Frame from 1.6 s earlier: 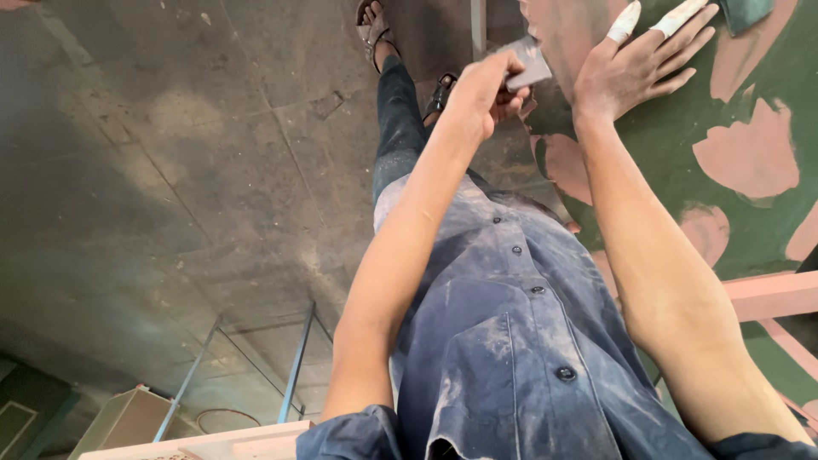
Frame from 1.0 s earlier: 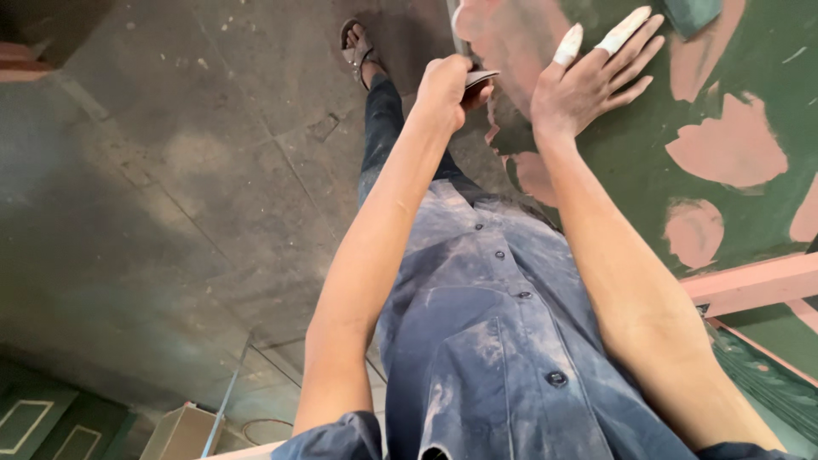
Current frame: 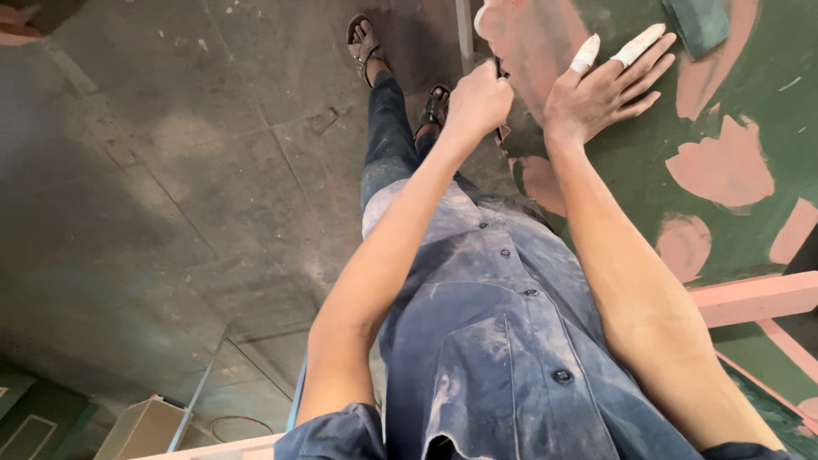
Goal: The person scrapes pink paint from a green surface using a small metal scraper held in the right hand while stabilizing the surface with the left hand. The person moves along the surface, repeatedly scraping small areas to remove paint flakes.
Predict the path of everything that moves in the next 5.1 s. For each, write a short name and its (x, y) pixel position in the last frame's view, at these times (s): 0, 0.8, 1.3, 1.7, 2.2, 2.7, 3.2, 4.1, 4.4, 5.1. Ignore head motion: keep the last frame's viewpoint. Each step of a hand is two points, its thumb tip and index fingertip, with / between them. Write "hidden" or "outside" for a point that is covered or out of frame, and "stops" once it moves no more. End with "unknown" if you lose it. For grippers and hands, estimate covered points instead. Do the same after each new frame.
small flat gray scraper (folded sandpaper): (497, 69) (462, 67) (495, 69) (494, 79) (493, 92) (481, 100) (513, 112) (516, 118) (515, 115) (509, 122)
left hand: (501, 75)/(500, 71) (470, 91)/(473, 63) (485, 71)/(480, 43) (498, 107)/(498, 86) (490, 111)/(490, 89) (478, 113)/(477, 91) (502, 131)/(507, 103) (505, 130)/(507, 114) stops
right hand: (597, 41)/(660, 27) (601, 34)/(663, 22) (607, 30)/(671, 19) (604, 34)/(676, 19) (614, 32)/(681, 18) (618, 27)/(683, 15) (617, 18)/(684, 7) (608, 20)/(683, 9) (606, 18)/(682, 7) (597, 29)/(670, 19)

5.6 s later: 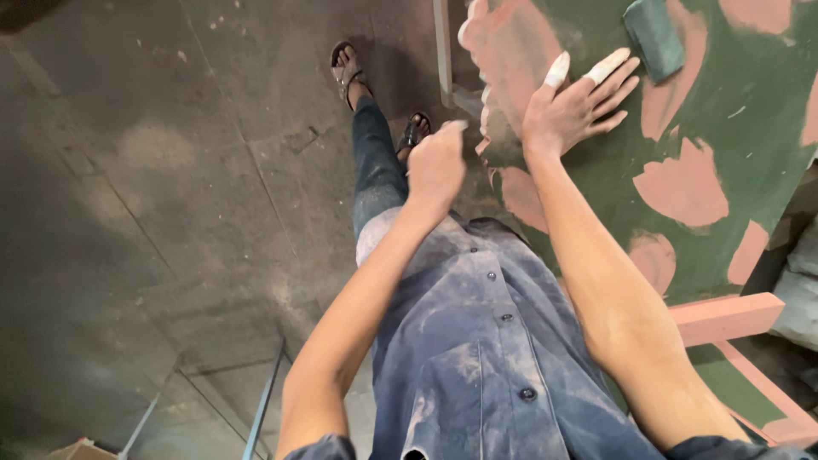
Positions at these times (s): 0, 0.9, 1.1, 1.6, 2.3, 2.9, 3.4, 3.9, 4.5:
small flat gray scraper (folded sandpaper): (458, 126) (481, 142) stops
left hand: (456, 143)/(463, 127) (467, 170)/(478, 137) (469, 165)/(476, 143) (467, 157)/(472, 142) (470, 164)/(474, 144) (463, 162)/(469, 136) (462, 164)/(471, 129) (460, 165)/(468, 137) (467, 160)/(471, 137)

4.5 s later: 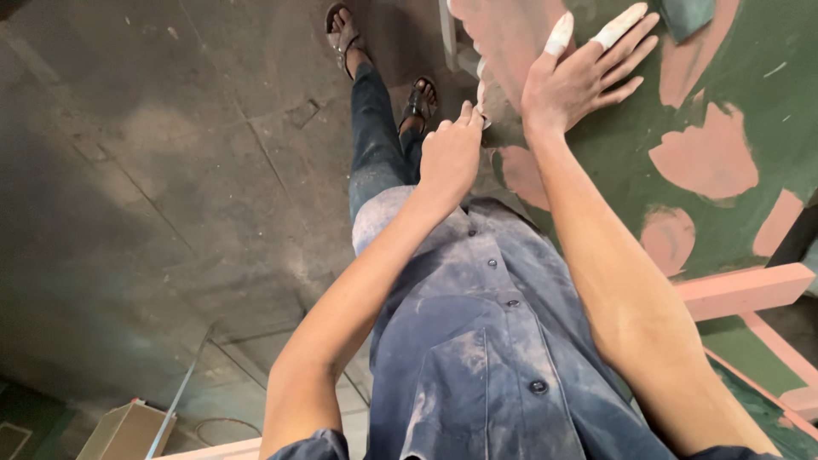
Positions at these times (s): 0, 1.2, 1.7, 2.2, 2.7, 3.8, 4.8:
small flat gray scraper (folded sandpaper): (484, 121) (481, 119) (471, 154) (485, 116) (438, 141) (406, 133) (422, 91)
left hand: (469, 139)/(473, 114) (464, 142)/(468, 108) (450, 163)/(457, 134) (473, 135)/(473, 105) (439, 149)/(440, 134) (470, 76)/(436, 132) (512, 30)/(485, 56)
right hand: (569, 19)/(642, 9) (574, 19)/(637, 9) (576, 18)/(647, 6) (575, 20)/(644, 8) (571, 23)/(626, 14) (376, 153)/(450, 120) (416, 79)/(430, 81)

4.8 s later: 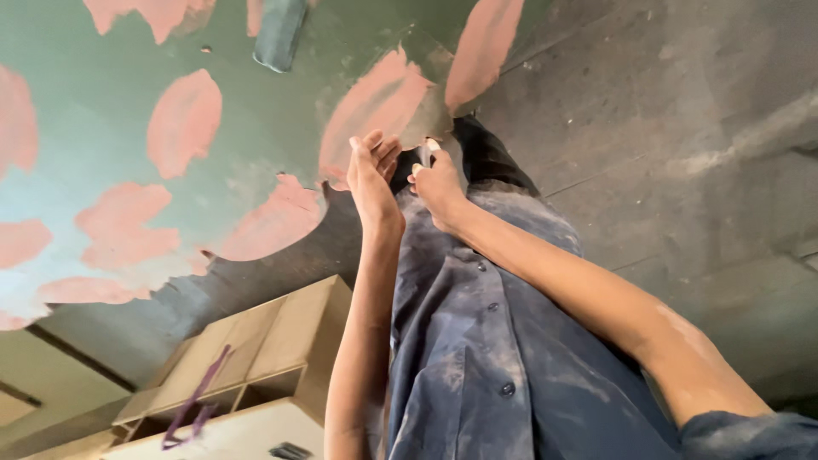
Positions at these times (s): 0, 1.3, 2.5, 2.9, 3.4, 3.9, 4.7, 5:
small flat gray scraper (folded sandpaper): (426, 155) (431, 150) (445, 189) (395, 153) (409, 152) (443, 152) (446, 155) (445, 160)
left hand: (352, 142)/(380, 131) (358, 142)/(363, 129) (355, 167)/(358, 161) (353, 177)/(361, 160) (349, 177)/(354, 156) (391, 122)/(399, 92) (407, 95)/(398, 52) (407, 97)/(399, 55)
right hand: (416, 167)/(418, 145) (423, 153)/(426, 142) (440, 195)/(438, 176) (383, 153)/(389, 149) (398, 166)/(404, 146) (443, 156)/(435, 142) (427, 165)/(431, 138) (431, 162)/(431, 140)

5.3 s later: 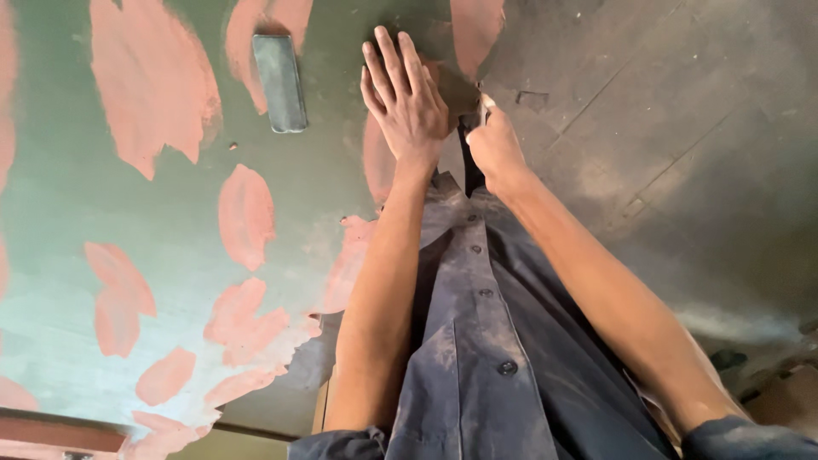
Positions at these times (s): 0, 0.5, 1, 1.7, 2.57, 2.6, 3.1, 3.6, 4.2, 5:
small flat gray scraper (folded sandpaper): (483, 110) (491, 101) (495, 84) (493, 90) (500, 89) (499, 90) (497, 86) (501, 87) (501, 89) (497, 98)
right hand: (473, 126)/(470, 87) (489, 119)/(485, 85) (499, 98)/(487, 92) (491, 109)/(475, 101) (492, 109)/(476, 97) (491, 110)/(475, 97) (488, 100)/(470, 96) (492, 99)/(480, 96) (505, 97)/(493, 80) (485, 107)/(474, 86)

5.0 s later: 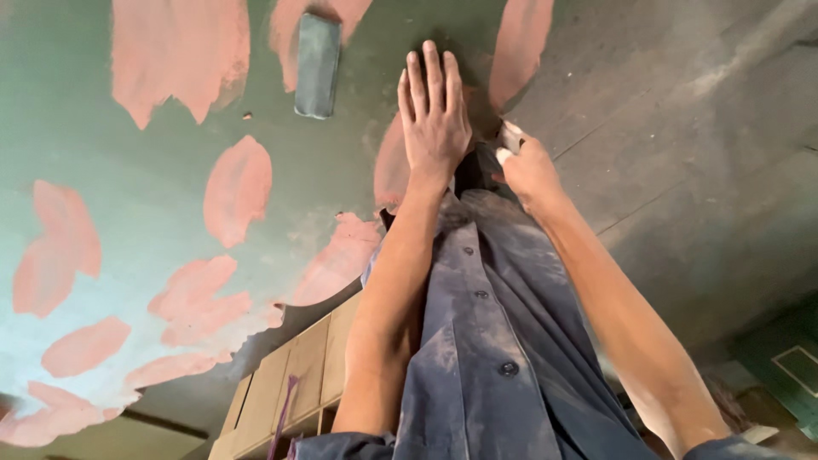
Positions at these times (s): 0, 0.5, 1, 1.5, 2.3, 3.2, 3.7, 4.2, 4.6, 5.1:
small flat gray scraper (folded sandpaper): (509, 137) (507, 146) (506, 146) (498, 140) (539, 62) (531, 75) (546, 69) (556, 61) (545, 50) (542, 61)
right hand: (497, 142)/(490, 120) (492, 151)/(485, 133) (494, 149)/(489, 126) (495, 151)/(489, 143) (542, 76)/(529, 62) (536, 96)/(525, 91) (543, 70)/(531, 65) (560, 44)/(552, 37) (550, 44)/(546, 56) (546, 31)/(532, 36)

